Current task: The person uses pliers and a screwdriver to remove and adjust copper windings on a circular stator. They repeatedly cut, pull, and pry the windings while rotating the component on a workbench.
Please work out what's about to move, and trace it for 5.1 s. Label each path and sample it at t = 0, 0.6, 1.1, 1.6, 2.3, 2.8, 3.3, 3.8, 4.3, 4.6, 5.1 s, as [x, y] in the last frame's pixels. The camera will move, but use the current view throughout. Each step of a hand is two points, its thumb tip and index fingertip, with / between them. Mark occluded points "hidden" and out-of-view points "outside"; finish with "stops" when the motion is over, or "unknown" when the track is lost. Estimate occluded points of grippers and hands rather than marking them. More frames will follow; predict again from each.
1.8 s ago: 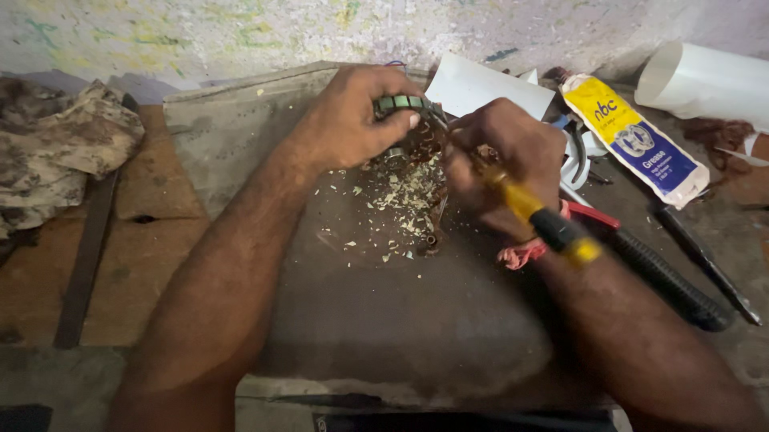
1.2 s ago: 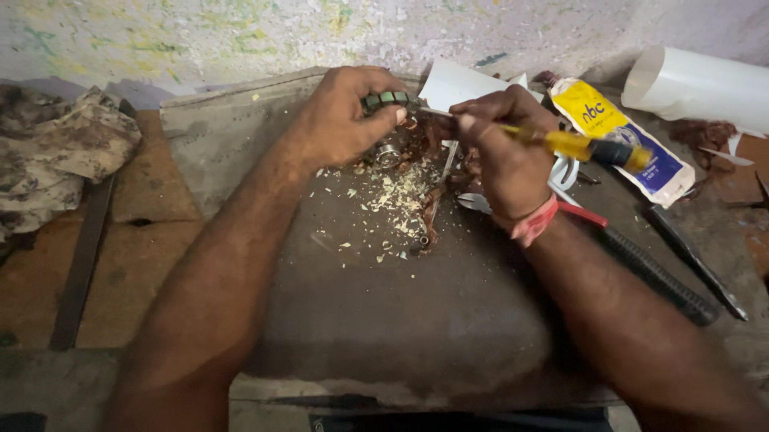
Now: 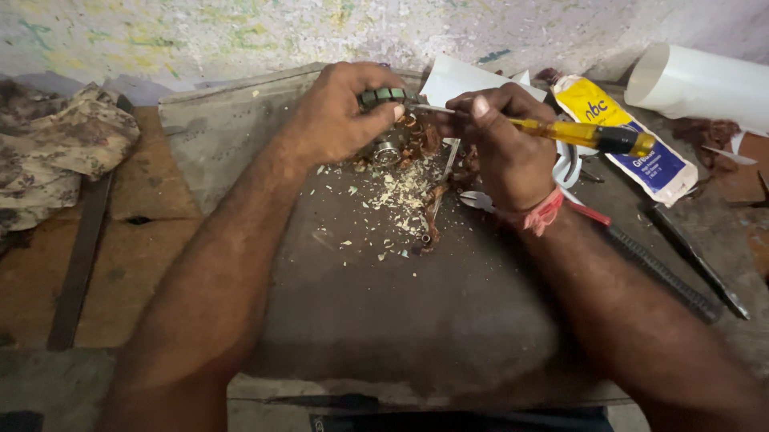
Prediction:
circular stator with copper windings: [390, 127] [382, 129] [375, 125] [389, 131] [389, 129] [393, 132] [393, 132] [395, 133] [392, 133] [377, 131] [367, 129]
yellow-handled screwdriver: [535, 126] [487, 183] [507, 162] [476, 189] [532, 115] [447, 200] [556, 104] [484, 182] [533, 111] [576, 75] [483, 108]
left hand: [396, 111]/[400, 95] [390, 113]/[401, 94] [374, 103]/[381, 83] [397, 119]/[400, 100] [394, 115]/[402, 100] [411, 119]/[415, 101] [405, 119]/[410, 101] [408, 120]/[413, 99] [401, 122]/[410, 99] [374, 116]/[390, 100] [360, 106]/[374, 88]
right hand: [480, 103]/[471, 114] [429, 145]/[436, 140] [442, 132]/[450, 126] [446, 146]/[447, 146] [476, 114]/[478, 112] [424, 176]/[437, 167] [494, 101]/[488, 104] [443, 135]/[446, 141] [481, 113]/[475, 114] [530, 91]/[519, 81] [480, 132]/[490, 111]

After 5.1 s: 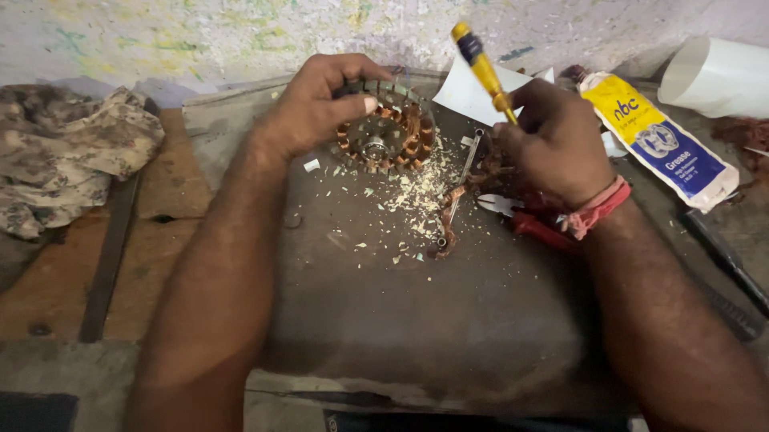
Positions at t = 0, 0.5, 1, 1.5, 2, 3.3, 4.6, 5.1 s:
circular stator with copper windings: [382, 127] [383, 126] [380, 124] [402, 128] [408, 129] [407, 133] [404, 133] [404, 127]
yellow-handled screwdriver: [503, 106] [500, 110] [524, 83] [557, 82] [506, 153] [499, 162] [563, 69] [506, 169]
left hand: [375, 103]/[390, 84] [377, 103]/[390, 86] [369, 73]/[379, 74] [405, 107]/[409, 104] [422, 102]/[425, 96] [420, 106]/[423, 106] [417, 101]/[417, 106] [416, 98]/[421, 97]
right hand: [499, 131]/[511, 108] [501, 132]/[507, 113] [547, 91]/[516, 76] [537, 79]/[538, 91] [499, 157]/[489, 135] [472, 137]/[466, 146] [471, 114]/[471, 110] [471, 156]/[477, 146]

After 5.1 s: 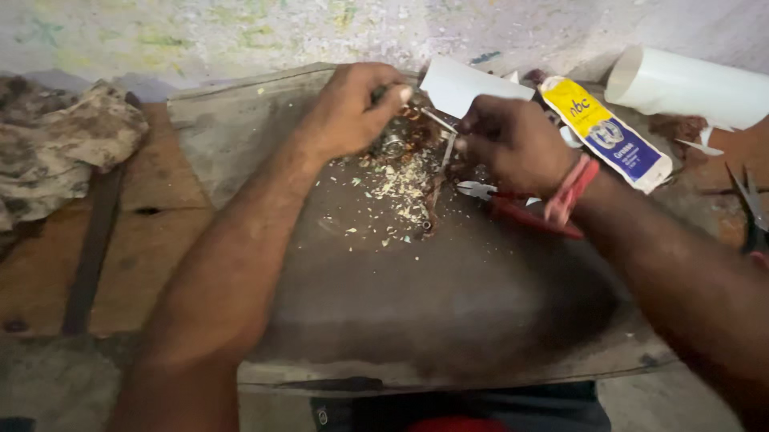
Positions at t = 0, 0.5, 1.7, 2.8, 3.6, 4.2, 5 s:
yellow-handled screwdriver: [493, 154] [531, 166] stops
scissors with red and black handles: [752, 222] [752, 222] [537, 88] [598, 13] [487, 104] [525, 78] [442, 153]
left hand: [402, 97]/[406, 97] [400, 89]/[400, 96] [377, 64]/[376, 89] [390, 78]/[390, 90] [394, 83]/[392, 98] [395, 81]/[395, 88] [394, 78]/[389, 92]
right hand: [457, 148]/[461, 139] [560, 153]/[568, 131] [525, 39]/outside [588, 5]/[563, 21] [427, 95]/[429, 88] [463, 79]/[456, 83] [419, 125]/[419, 110]

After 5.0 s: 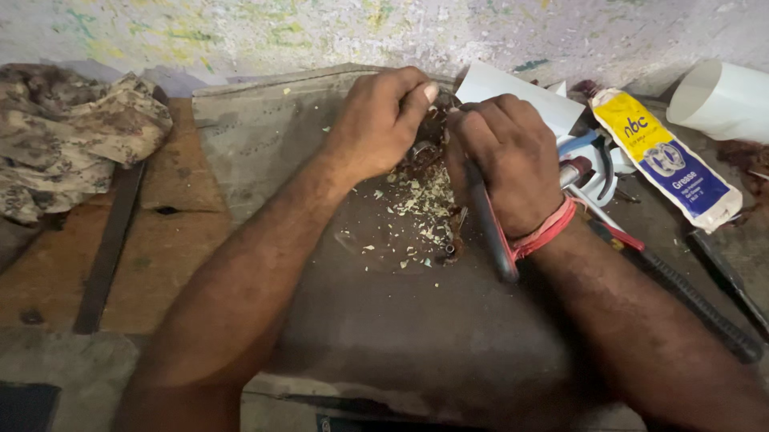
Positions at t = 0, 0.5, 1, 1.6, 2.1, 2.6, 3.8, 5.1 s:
scissors with red and black handles: [478, 192] [478, 185] [494, 182] [492, 185] [471, 197] [521, 157] [499, 176] [584, 162]
left hand: [431, 89]/[424, 103] [429, 84]/[426, 91] [429, 89]/[429, 99] [428, 89]/[429, 100] [432, 98]/[433, 99] [429, 96]/[431, 102] [432, 96]/[428, 104] [434, 118]/[445, 106]
right hand: [454, 146]/[457, 130] [462, 148]/[456, 127] [456, 128]/[451, 116] [457, 123]/[456, 119] [448, 131]/[446, 124] [458, 119]/[469, 120] [454, 118]/[473, 121] [586, 179]/[603, 149]

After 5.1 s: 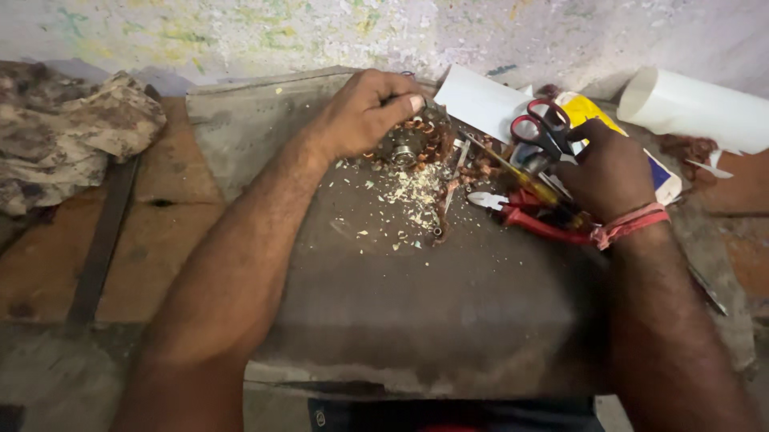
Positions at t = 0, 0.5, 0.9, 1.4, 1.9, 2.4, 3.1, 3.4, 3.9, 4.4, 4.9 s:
scissors with red and black handles: [555, 142] [541, 167] stops
red-handled cutting pliers: [526, 212] [521, 212] [532, 216] [546, 172] [523, 174] [515, 171] [523, 162] [517, 168] [512, 157] [503, 180] [524, 169]
left hand: [421, 106]/[430, 96] [415, 106]/[421, 103] [426, 120]/[416, 109] [419, 116]/[414, 109] [438, 118]/[421, 104] [438, 124]/[424, 105] [442, 133]/[439, 108] [443, 121]/[424, 102] [437, 101]/[407, 107] [436, 122]/[422, 108] [448, 130]/[428, 117]
right hand: [557, 164]/[571, 137] [529, 254]/[538, 233] [549, 245]/[552, 216] [583, 208]/[550, 196] [539, 218]/[522, 204] [539, 200]/[519, 190] [535, 180]/[509, 174] [510, 199]/[510, 201] [524, 187]/[516, 150] [501, 218]/[506, 185] [523, 187]/[508, 184]

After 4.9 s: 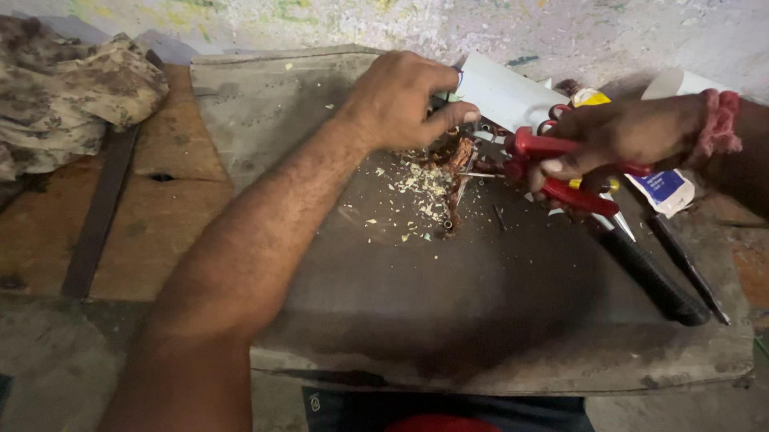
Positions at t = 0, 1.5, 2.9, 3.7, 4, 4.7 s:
circular stator with copper windings: [433, 127] [434, 125] [414, 116] [416, 110] [427, 101] [437, 143]
red-handled cutting pliers: [547, 162] [547, 161] [616, 125] [513, 85] [512, 87] [480, 122]
left hand: [476, 117]/[454, 103] [477, 119]/[453, 99] [432, 73]/[424, 84] [433, 105]/[426, 93] [436, 84]/[431, 77] [426, 196]/[441, 144]
right hand: [546, 179]/[527, 177] [539, 169]/[518, 182] [607, 158]/[622, 122] [487, 121]/[494, 101] [482, 124]/[492, 92] [464, 171]/[472, 134]

